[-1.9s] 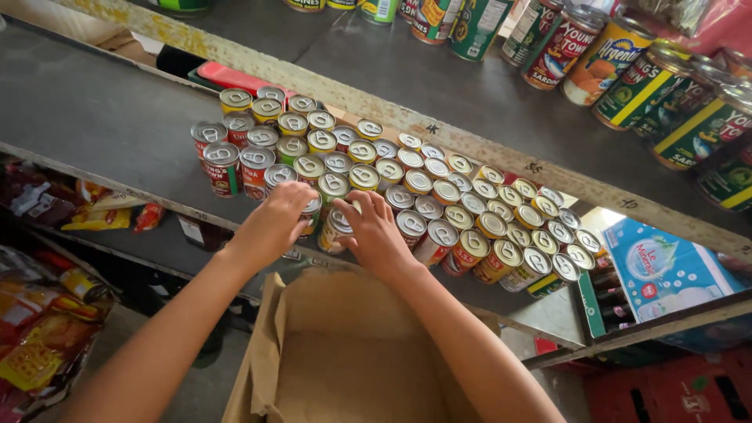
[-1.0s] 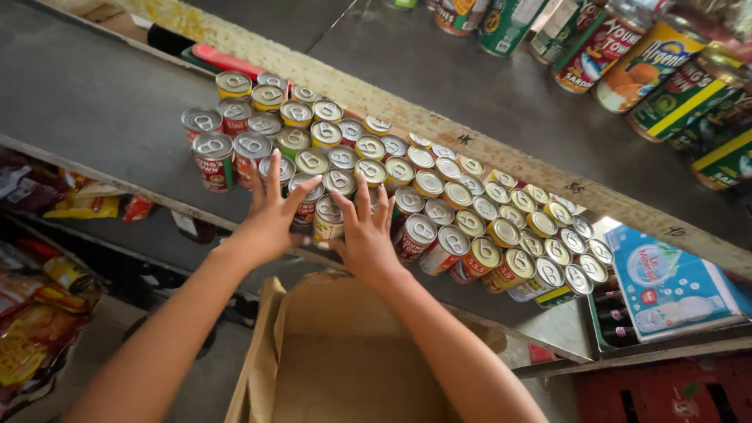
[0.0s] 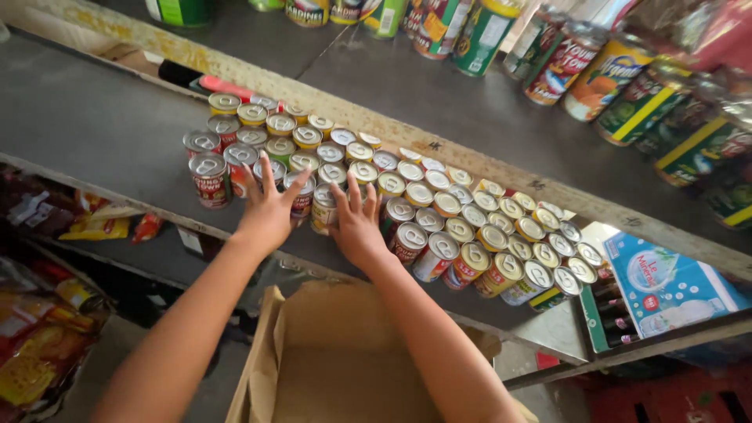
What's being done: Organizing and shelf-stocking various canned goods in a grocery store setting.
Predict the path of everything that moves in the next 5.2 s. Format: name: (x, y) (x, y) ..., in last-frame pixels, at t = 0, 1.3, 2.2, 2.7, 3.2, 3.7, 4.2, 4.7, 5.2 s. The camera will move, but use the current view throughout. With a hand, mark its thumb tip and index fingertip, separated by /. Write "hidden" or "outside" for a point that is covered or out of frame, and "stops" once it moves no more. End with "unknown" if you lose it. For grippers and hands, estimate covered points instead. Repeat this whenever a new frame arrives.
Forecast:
green sardine can with yellow stripe and gold lid: (642, 103) (675, 113) outside (339, 239) (266, 226) (321, 232) (335, 232) (346, 230) (257, 216)
green Young's Town can with gold lid: (703, 143) (730, 150) outside (474, 286) (337, 245) (357, 243) (362, 239) (366, 236) (336, 251)
left hand: (301, 217)/(309, 170) (632, 119)/(690, 77) outside (352, 271)/(306, 267) (283, 237)/(260, 207) (330, 250)/(325, 219) (333, 258)/(341, 200) (342, 250)/(348, 201) (266, 234)/(249, 183)
right hand: (331, 229)/(333, 185) (736, 166)/outside (744, 194)/outside (449, 318)/(488, 303) (331, 264)/(337, 227) (352, 252)/(358, 220) (379, 257)/(360, 208) (378, 241)/(370, 202) (349, 265)/(325, 229)

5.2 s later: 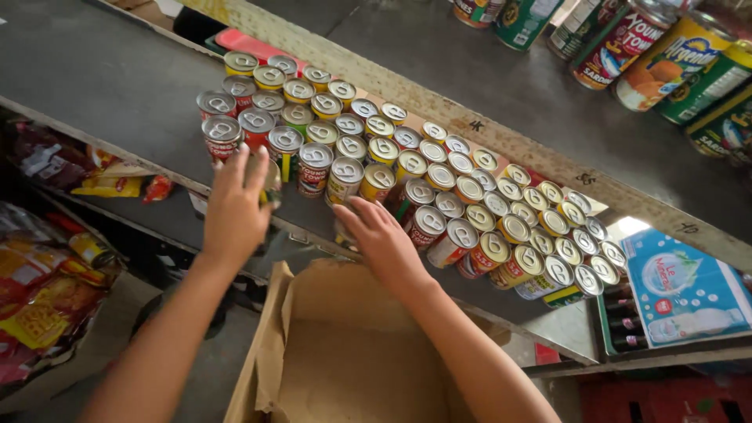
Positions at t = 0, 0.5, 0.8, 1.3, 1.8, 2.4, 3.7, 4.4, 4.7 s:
green sardine can with yellow stripe and gold lid: (268, 184) (228, 162) (238, 160) (236, 162) (263, 183) hidden hidden hidden hidden
green Young's Town can with gold lid: (349, 227) (276, 182) (267, 164) (257, 159) (305, 187) hidden hidden hidden hidden
green sardine can with yellow stripe and silver lid: outside outside outside outside outside outside (566, 318) (554, 312) (558, 307)
dark red Young's Town can: outside outside outside outside outside outside (599, 324) (601, 306) (609, 300)
left hand: (276, 205)/(262, 149) (243, 188)/(231, 123) (270, 192)/(215, 118) (261, 196)/(224, 115) (508, 136)/(584, 82) outside (562, 341)/(575, 316) (544, 340)/(553, 319) (546, 350)/(542, 323)
right hand: (360, 242)/(338, 203) (294, 193)/(264, 152) (269, 175)/(253, 134) (274, 187)/(258, 128) (625, 193)/(677, 129) outside (591, 339)/(613, 325) (575, 326)/(602, 317) (586, 340)/(605, 317)

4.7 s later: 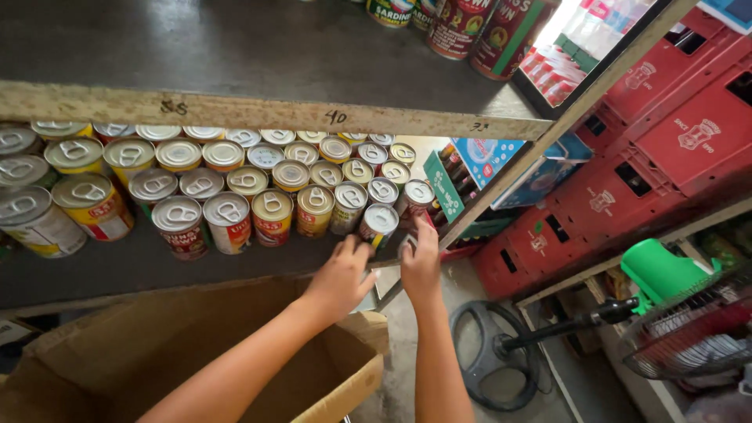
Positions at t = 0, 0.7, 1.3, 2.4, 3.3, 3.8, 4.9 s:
green sardine can with yellow stripe and silver lid: (377, 228) (411, 218) (409, 234) stops
dark red Young's Town can: (458, 28) (458, 28) (489, 10) outside (351, 249) (346, 241) (340, 254)
dark red can with green stripe: (509, 39) (509, 39) (528, 41) (525, 46) (418, 240) (378, 238) (379, 238)
left hand: (376, 273)/(365, 250) (391, 244)/(400, 221) (495, 41)/outside (489, 51)/outside (362, 280)/(354, 245) (341, 258)/(351, 232) outside
right hand: (410, 244)/(416, 217) (397, 249)/(399, 234) (501, 58)/(567, 7) (491, 55)/(545, 26) (397, 248)/(442, 219) (372, 256)/(387, 216) (475, 92)/(528, 26)

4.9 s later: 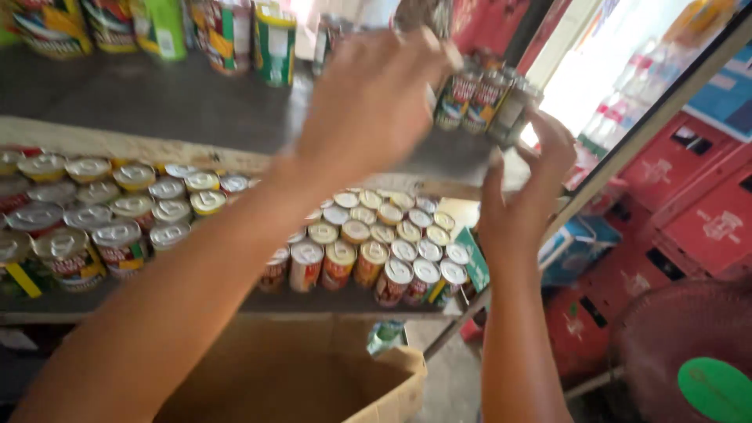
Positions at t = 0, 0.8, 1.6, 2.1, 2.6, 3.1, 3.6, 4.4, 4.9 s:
red Young's Town sardine can: hidden (349, 63) (308, 293) (334, 281) (326, 281) (325, 279) (322, 279) stops
yellow-orange Argentina can: hidden (386, 69) (416, 295) (366, 277) (360, 282) (355, 283) (352, 277) stops
left hand: (417, 98)/(445, 55) (348, 84)/(356, 34) (337, 329)/(305, 287) (336, 300)/(338, 265) (327, 298)/(342, 256) (335, 300)/(344, 257) (341, 286)/(353, 251) (214, 35)/outside (231, 57)/(223, 6)
right hand: (497, 158)/(531, 119) (382, 84)/(402, 32) (411, 305)/(477, 296) (358, 296)/(364, 257) (365, 306)/(358, 261) (363, 301)/(356, 258) (368, 289)/(366, 252) (289, 54)/outside (281, 69)/(292, 41)

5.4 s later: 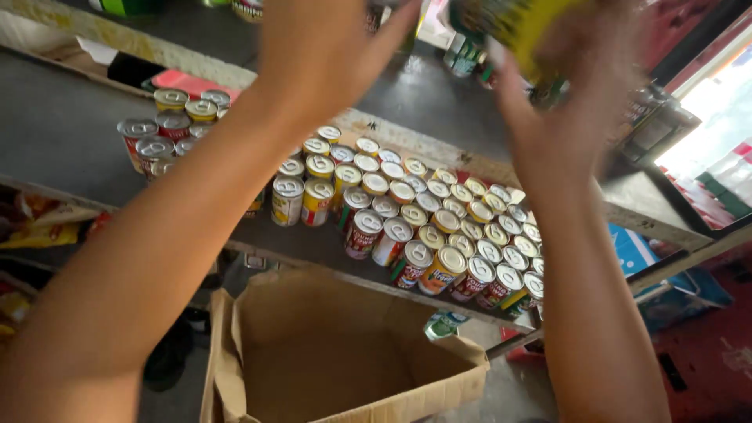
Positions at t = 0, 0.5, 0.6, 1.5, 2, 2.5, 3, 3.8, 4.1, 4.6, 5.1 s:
red and green sardine can with barcode: (343, 111) (292, 215) (294, 217) (290, 200) (288, 197) (289, 194) (291, 201) (294, 211) stops
green can with yellow lid: (517, 26) (345, 241) (335, 239) (328, 213) (326, 213) (329, 214) (330, 225) stops
dark Young's Town sardine can with silver lid: (618, 126) (618, 126) (618, 126) (618, 126) (618, 126) (618, 126) (618, 126) (620, 124) (606, 110) (556, 239) (235, 217)
dark sardine can with silver lid: (658, 133) (658, 133) (658, 133) (658, 133) (658, 133) (658, 133) (658, 133) (664, 128) (649, 128) (700, 155) (298, 239)
right hand: (498, 65)/(557, 25) (345, 264)/(361, 249) (327, 257)/(337, 237) (325, 222)/(322, 193) (319, 230)/(320, 188) (325, 218)/(318, 183) (508, 167)/(544, 109) (637, 159)/(648, 109) (621, 149)/(648, 113) (693, 162)/(737, 157) (300, 266)/(304, 234)

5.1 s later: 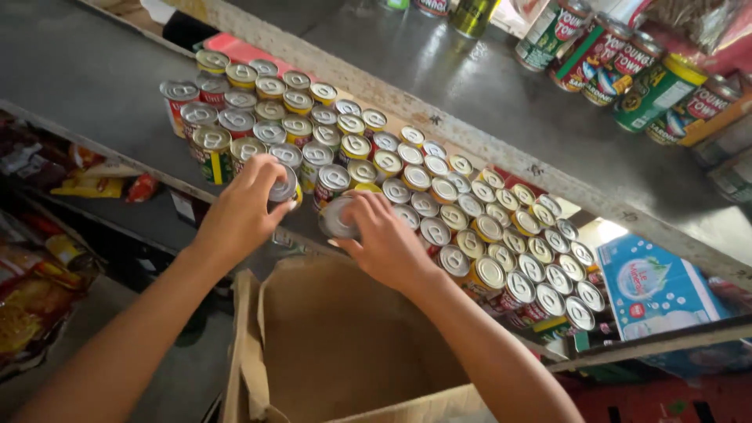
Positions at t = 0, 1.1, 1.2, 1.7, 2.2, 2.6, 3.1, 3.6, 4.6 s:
dark Young's Town sardine can with silver lid: (282, 187) (269, 173) (266, 168) (251, 142) (271, 175) (271, 175) (271, 175) hidden hidden
dark sardine can with silver lid: (341, 219) (303, 187) (302, 182) (290, 162) (330, 187) stops
light green can: outside outside outside outside outside outside outside (258, 166) (219, 156)
dark green Young's Town can with yellow stripe: outside outside outside outside outside outside outside (334, 185) (256, 176)
left hand: (296, 206)/(281, 179) (270, 195)/(282, 153) (271, 191)/(281, 150) (252, 162)/(260, 122) (219, 6)/outside outside outside (267, 199)/(233, 172) (220, 177)/(216, 130)
right hand: (338, 247)/(348, 215) (299, 208)/(295, 153) (294, 205)/(292, 151) (283, 183)/(283, 133) (336, 72)/(326, 20) outside outside (336, 222)/(363, 207) (259, 193)/(245, 150)

